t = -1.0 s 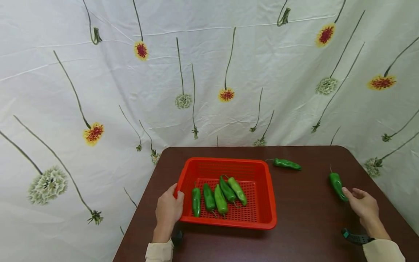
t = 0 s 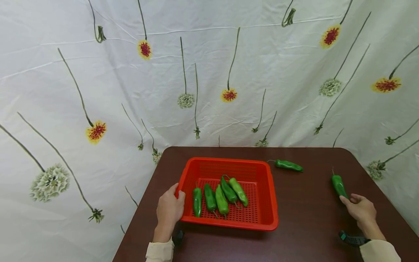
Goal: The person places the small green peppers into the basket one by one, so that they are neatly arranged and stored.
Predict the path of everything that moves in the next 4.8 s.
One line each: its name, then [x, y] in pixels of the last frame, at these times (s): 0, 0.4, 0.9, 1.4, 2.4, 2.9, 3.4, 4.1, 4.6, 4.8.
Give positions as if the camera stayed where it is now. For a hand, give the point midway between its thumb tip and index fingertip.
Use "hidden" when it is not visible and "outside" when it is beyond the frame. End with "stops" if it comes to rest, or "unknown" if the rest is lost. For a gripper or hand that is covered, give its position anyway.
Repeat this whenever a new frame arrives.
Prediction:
long dark green pepper: [340, 188] [339, 188] [340, 187] [342, 186] [328, 161] [312, 150] [289, 152] [255, 172] [241, 192] [239, 195]
right hand: [339, 195] [336, 194] [337, 195] [341, 193] [326, 169] [310, 159] [288, 160] [257, 179] [244, 194] [241, 198]

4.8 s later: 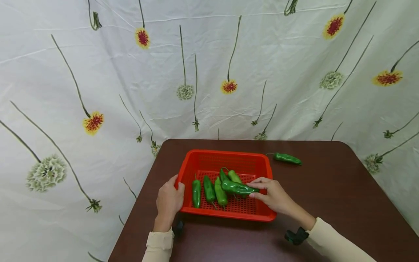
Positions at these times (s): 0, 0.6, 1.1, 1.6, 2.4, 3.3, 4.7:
long dark green pepper: [238, 188] [230, 200] [233, 206] [234, 207] [236, 209] stops
right hand: [240, 190] [231, 199] [233, 204] [235, 208] [237, 211] [233, 191] [290, 154]

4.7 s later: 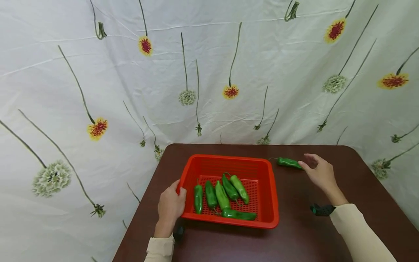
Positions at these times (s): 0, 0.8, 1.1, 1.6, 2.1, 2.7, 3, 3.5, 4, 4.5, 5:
dark green pepper: [290, 163] [290, 163] [289, 163] [289, 164] [289, 165] [289, 165] [289, 164] [292, 153] [283, 145] [259, 158] [247, 169]
right hand: [293, 158] [285, 166] [284, 167] [284, 166] [285, 168] [285, 169] [286, 167] [289, 158] [281, 152] [259, 165] [246, 175]

